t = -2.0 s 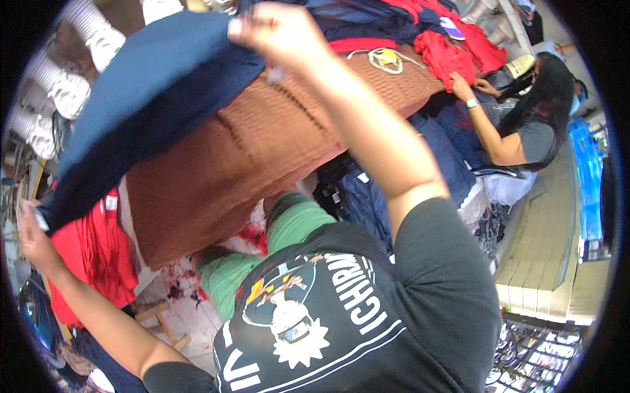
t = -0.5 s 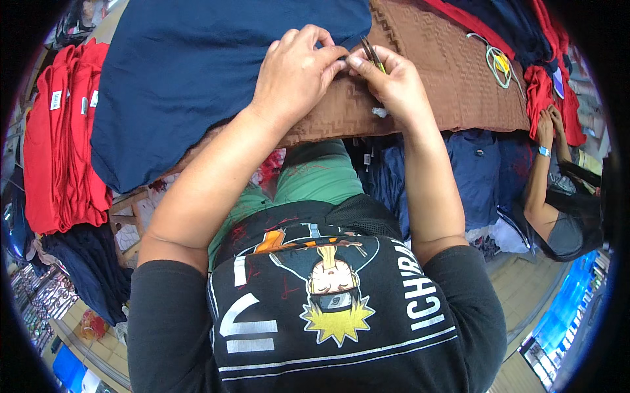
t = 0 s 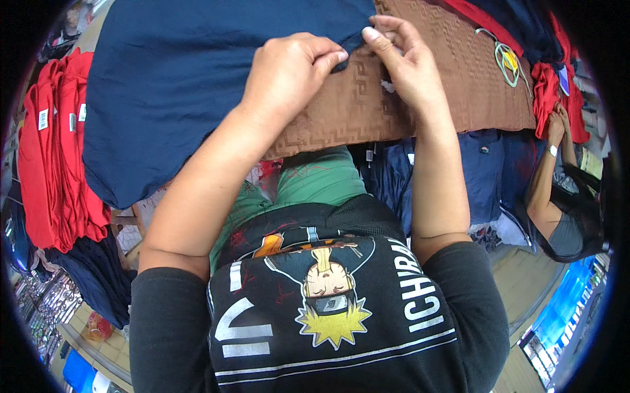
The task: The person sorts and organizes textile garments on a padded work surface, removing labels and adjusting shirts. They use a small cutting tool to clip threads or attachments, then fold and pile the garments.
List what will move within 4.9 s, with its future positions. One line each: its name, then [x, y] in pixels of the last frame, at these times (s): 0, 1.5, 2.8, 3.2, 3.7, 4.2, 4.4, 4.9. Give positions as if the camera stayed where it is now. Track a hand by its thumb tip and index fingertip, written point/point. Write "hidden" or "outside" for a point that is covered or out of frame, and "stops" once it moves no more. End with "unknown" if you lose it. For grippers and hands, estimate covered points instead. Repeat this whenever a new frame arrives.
navy blue sleeveless shirt: [192, 79] [157, 87] [178, 93] [178, 91] [202, 114] [179, 94] [168, 98] [176, 96]
yellow-handled thread snips: [390, 41] [395, 73] [386, 52] [353, 62] [405, 51] [377, 50] [366, 46] [373, 47]
left hand: [340, 57]/[332, 50] [274, 70]/[282, 66] [327, 43]/[320, 48] [328, 42]/[322, 48] [151, 204]/[184, 191] [295, 65]/[299, 54] [264, 37]/[278, 44] [308, 72]/[299, 55]
right hand: [368, 33]/[370, 25] [371, 71]/[368, 45] [371, 50]/[374, 38] [352, 67]/[353, 53] [392, 50]/[395, 37] [349, 59]/[347, 56] [340, 47]/[341, 53] [350, 49]/[352, 55]

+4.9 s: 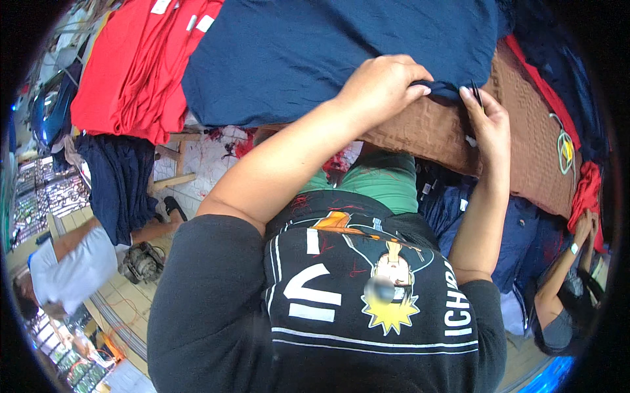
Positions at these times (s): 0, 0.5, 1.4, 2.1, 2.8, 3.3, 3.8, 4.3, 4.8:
navy blue sleeveless shirt: [320, 54] [329, 57] [336, 47] [362, 33] [351, 17] [351, 17] [351, 17] [351, 17] [372, 29]
yellow-handled thread snips: [477, 97] [473, 110] [450, 127] [421, 119] [452, 120] [454, 114] [407, 388] [505, 325] [502, 75]
left hand: [430, 93]/[426, 77] [420, 90]/[418, 92] [405, 111]/[401, 105] [403, 101]/[401, 104] [223, 135]/[226, 138] [235, 153]/[234, 153] [200, 389]/[223, 381] [321, 337]/[344, 310] outside
right hand: [462, 91]/[458, 96] [458, 109]/[467, 95] [445, 131]/[445, 118] [427, 128]/[428, 119] [457, 92]/[459, 80] [462, 89]/[461, 75] outside/[366, 386] [475, 346]/[461, 321] [493, 71]/[487, 66]

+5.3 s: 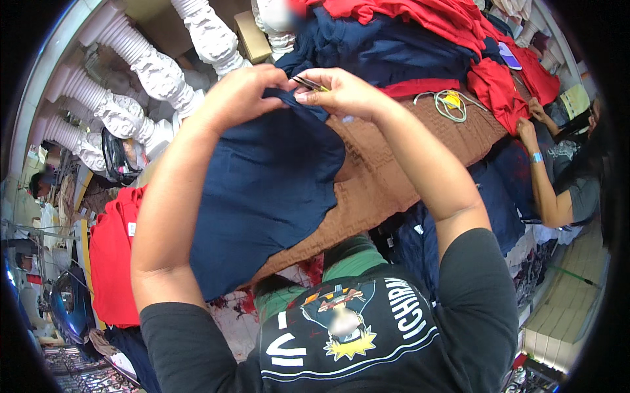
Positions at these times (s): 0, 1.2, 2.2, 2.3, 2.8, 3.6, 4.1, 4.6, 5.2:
navy blue sleeveless shirt: [261, 182] [261, 182] [259, 202] [259, 202] [251, 205] [258, 208] [210, 220] [102, 163] [291, 161]
yellow-handled thread snips: [312, 84] hidden [382, 171] [383, 171] [376, 176] [437, 156] [227, 93] [508, 89] [404, 119]
left hand: [276, 101]/[284, 86] [205, 169]/[185, 153] [346, 223]/[337, 211] [347, 221]/[338, 209] [327, 201]/[326, 200] [168, 209]/[163, 189] [67, 149]/[72, 137] [42, 274]/[33, 243] [223, 186]/[217, 173]
right hand: [298, 102]/[291, 93] [356, 67]/[379, 55] [379, 173]/[375, 165] [378, 173]/[375, 165] [358, 173]/[358, 183] [433, 143]/[412, 142] [220, 130]/[230, 124] [488, 61]/[473, 58] [386, 126]/[382, 119]

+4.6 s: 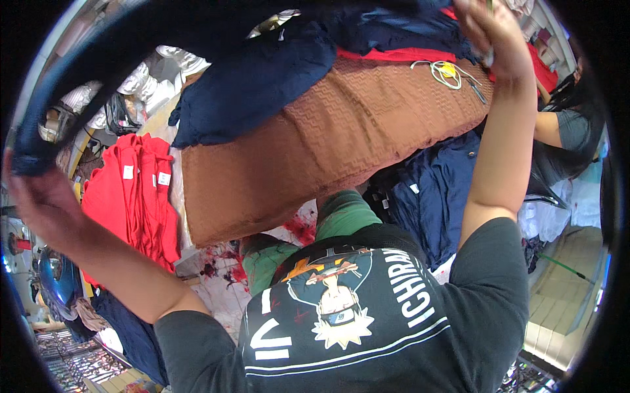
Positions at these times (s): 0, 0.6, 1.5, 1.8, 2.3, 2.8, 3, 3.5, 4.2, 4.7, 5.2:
navy blue sleeveless shirt: [148, 29] [294, 108] [287, 97] [284, 95] [286, 106] [286, 103] [288, 105] [288, 106] [288, 103] stops
yellow-handled thread snips: [482, 25] [402, 75] [342, 104] [314, 116] [336, 144] [342, 155] [343, 157] [334, 133] [322, 138] stops
left hand: [32, 179]/[31, 149] [227, 126]/[221, 115] [286, 115]/[284, 113] [274, 108]/[275, 108] [293, 134]/[287, 133] [291, 131]/[294, 137] [309, 141]/[303, 135] [308, 137]/[304, 137] stops
right hand: [463, 2]/[453, 4] [385, 79]/[382, 74] [328, 106]/[328, 99] [306, 120]/[306, 112] [338, 142]/[328, 134] [346, 154]/[335, 143] [347, 157]/[336, 145] [322, 135]/[322, 131] [323, 141]/[322, 134] [319, 140]/[320, 135] [318, 142]/[320, 137]

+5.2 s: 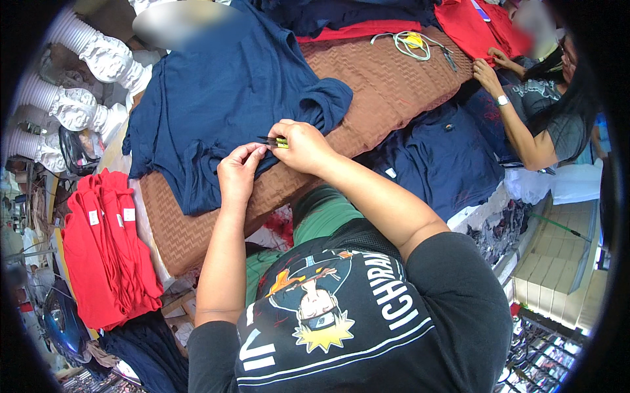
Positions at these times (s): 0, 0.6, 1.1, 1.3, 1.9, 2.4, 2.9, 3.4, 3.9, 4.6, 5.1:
navy blue sleeveless shirt: [236, 108] [228, 104] [229, 101] [231, 109] [225, 143] [225, 142] [220, 142] [228, 151] [241, 130] [240, 124] [238, 124]
yellow-handled thread snips: [276, 141] [269, 145] [267, 139] [282, 131] [301, 130] [297, 142] [288, 142] [310, 117] [314, 141] [289, 133] [282, 143]
left hand: [262, 149]/[262, 145] [254, 147]/[257, 144] [263, 148]/[260, 145] [270, 142]/[266, 140] [280, 146]/[274, 141] [274, 141]/[273, 140] [264, 136]/[266, 133] [221, 229]/[227, 209] [265, 151]/[258, 145] [266, 145]/[263, 144] [261, 140]/[261, 143]
right hand: [272, 148]/[274, 140] [263, 152]/[269, 142] [268, 144]/[267, 136] [271, 136]/[270, 131] [288, 140]/[286, 126] [291, 151]/[292, 139] [283, 149]/[283, 139] [298, 128]/[298, 113] [310, 147]/[304, 133] [281, 136]/[278, 127] [277, 148]/[278, 140]

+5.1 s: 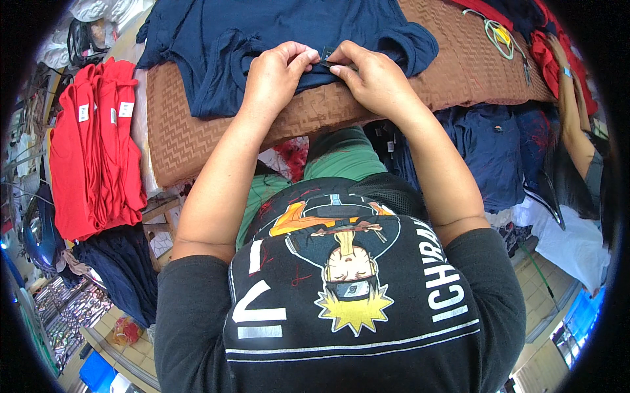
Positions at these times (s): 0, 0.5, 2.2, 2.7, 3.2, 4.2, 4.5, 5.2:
navy blue sleeveless shirt: [290, 28] [288, 33] [320, 20] [320, 20] [320, 20] [324, 32] [321, 32] [316, 35]
yellow-handled thread snips: [340, 65] [375, 64] hidden hidden [544, 155] [378, 70] [405, 74] [387, 72]
left hand: [315, 53]/[312, 57] [322, 103]/[311, 90] unknown
right hand: [333, 67]/[336, 60] [368, 67]/[365, 50] unknown

